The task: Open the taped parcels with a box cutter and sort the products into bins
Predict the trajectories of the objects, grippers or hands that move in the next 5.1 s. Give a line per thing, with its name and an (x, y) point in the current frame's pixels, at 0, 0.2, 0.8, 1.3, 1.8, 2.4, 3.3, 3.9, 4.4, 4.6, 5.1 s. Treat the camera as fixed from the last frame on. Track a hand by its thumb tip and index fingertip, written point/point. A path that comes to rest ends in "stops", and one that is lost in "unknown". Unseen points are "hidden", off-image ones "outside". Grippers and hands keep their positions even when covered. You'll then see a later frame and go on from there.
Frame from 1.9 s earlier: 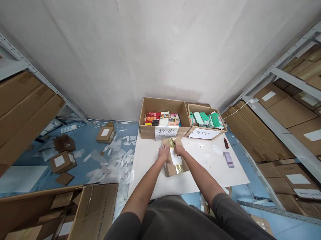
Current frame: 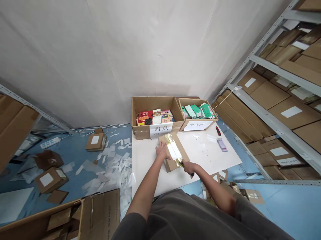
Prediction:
taped cardboard parcel: (173, 151) (174, 151) (173, 152) (171, 152) (171, 156) (173, 157) (171, 155) (174, 156) (174, 156) (175, 156) (189, 154)
yellow and black box cutter: (187, 168) (188, 170) (193, 152) (189, 144) (194, 156) (195, 155) (195, 157) (194, 155) (201, 153) (194, 154) (198, 142)
right hand: (183, 172)/(181, 164) (186, 175)/(183, 166) (184, 155)/(195, 149) (183, 150)/(189, 141) (194, 158)/(195, 159) (193, 155)/(197, 159) (195, 157)/(193, 156) (194, 156)/(194, 154) (199, 154)/(200, 153) (189, 155)/(191, 153) (193, 145)/(197, 143)

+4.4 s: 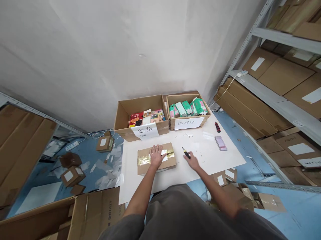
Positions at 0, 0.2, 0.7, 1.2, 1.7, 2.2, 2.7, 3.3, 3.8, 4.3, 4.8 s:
taped cardboard parcel: (156, 159) (159, 159) (173, 157) (163, 153) (157, 155) (157, 158) (157, 158) (157, 157) (157, 157) (156, 158) (165, 159)
yellow and black box cutter: (187, 155) (181, 156) (185, 143) (182, 146) (178, 146) (180, 155) (184, 163) (180, 160) (178, 158) (188, 154) (179, 142)
left hand: (167, 154)/(162, 146) (167, 150)/(161, 145) (170, 165)/(172, 151) (169, 168)/(170, 156) (168, 168)/(165, 152) (169, 168)/(164, 152) (169, 162)/(163, 153) (165, 153)/(162, 144) (167, 154)/(163, 145) (166, 154)/(163, 145) (166, 158)/(160, 151)
right hand: (184, 156)/(187, 155) (174, 157)/(179, 154) (178, 147)/(184, 143) (176, 150)/(182, 146) (175, 147)/(176, 148) (178, 157)/(181, 159) (181, 163)/(185, 166) (180, 160)/(179, 160) (177, 160)/(177, 156) (187, 156)/(188, 154) (174, 144)/(178, 142)

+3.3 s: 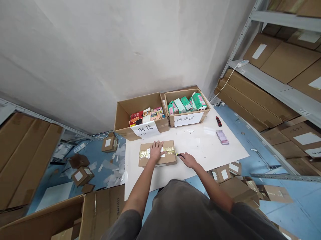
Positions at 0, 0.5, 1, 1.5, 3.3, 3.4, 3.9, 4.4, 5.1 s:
taped cardboard parcel: (157, 154) (157, 154) (157, 155) (166, 156) (170, 146) (170, 146) (171, 147) stops
yellow and black box cutter: (181, 156) (178, 154) (189, 150) (179, 139) (182, 155) (182, 153) (170, 136) (169, 136) (184, 163)
left hand: (166, 150)/(163, 142) (167, 151)/(163, 142) (167, 151)/(163, 143) (167, 155)/(161, 149) (162, 154)/(159, 150) (161, 149)/(157, 144) (168, 154)/(164, 136) stops
right hand: (181, 156)/(180, 156) (178, 156)/(178, 152) (187, 152)/(188, 150) (174, 140)/(179, 138) (176, 151)/(175, 149) (177, 150)/(176, 147) (171, 138)/(169, 131) (168, 141)/(167, 130) (183, 169)/(179, 162)

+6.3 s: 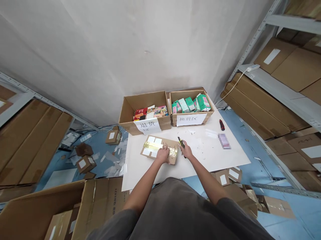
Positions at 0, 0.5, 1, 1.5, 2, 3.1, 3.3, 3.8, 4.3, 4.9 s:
taped cardboard parcel: (160, 149) (160, 149) (160, 149) (160, 149) (160, 149) (170, 151) (170, 149) (159, 148) stops
yellow and black box cutter: (182, 145) (182, 152) (181, 156) (186, 157) (180, 154) (186, 137) (184, 154) (176, 138) (178, 144) (180, 151)
left hand: (169, 165)/(170, 150) (169, 164)/(170, 150) (169, 164)/(170, 149) (168, 154)/(168, 138) (169, 148)/(169, 139) (169, 157)/(169, 146) (168, 168)/(173, 154) (168, 165)/(166, 149) stops
right hand: (179, 146)/(180, 142) (179, 152)/(185, 156) (179, 156)/(185, 161) (186, 156)/(188, 162) (180, 156)/(180, 153) (180, 138)/(185, 138) (179, 154)/(184, 152) (171, 143)/(176, 139) (176, 145)/(176, 145) (178, 152)/(180, 155)

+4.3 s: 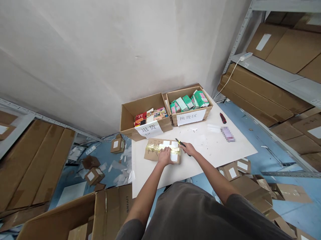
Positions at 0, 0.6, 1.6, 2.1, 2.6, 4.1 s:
yellow and black box cutter: (182, 144) (184, 151) (188, 153) (185, 155) (193, 156) (203, 151)
left hand: (174, 165)/(172, 150) (175, 165)/(171, 149) (173, 155)/(169, 140) (171, 149)/(170, 140) (172, 149)/(169, 140) (149, 153)/(149, 153)
right hand: (180, 145)/(180, 145) (182, 152)/(186, 155) (186, 153)/(187, 157) (182, 157)/(182, 151) (187, 157)/(190, 154) (163, 154)/(165, 145)

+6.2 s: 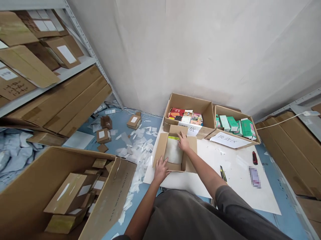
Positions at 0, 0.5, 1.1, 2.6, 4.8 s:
taped cardboard parcel: (174, 151) (169, 157) (169, 155) (164, 153) (164, 153)
flat light-green product: (174, 149) (168, 157) (168, 158) (197, 163) (206, 167)
translucent white wrapping sleeve: (174, 151) (169, 158) (168, 159) (194, 162) (190, 169)
left hand: (169, 173)/(168, 172) (164, 177)/(163, 175) (163, 173)/(162, 173) (205, 173)/(207, 173) (188, 169)/(185, 165)
right hand: (180, 143)/(177, 135) (169, 153)/(170, 143) (172, 156)/(170, 153) (187, 167)/(188, 163) (198, 169)/(199, 166)

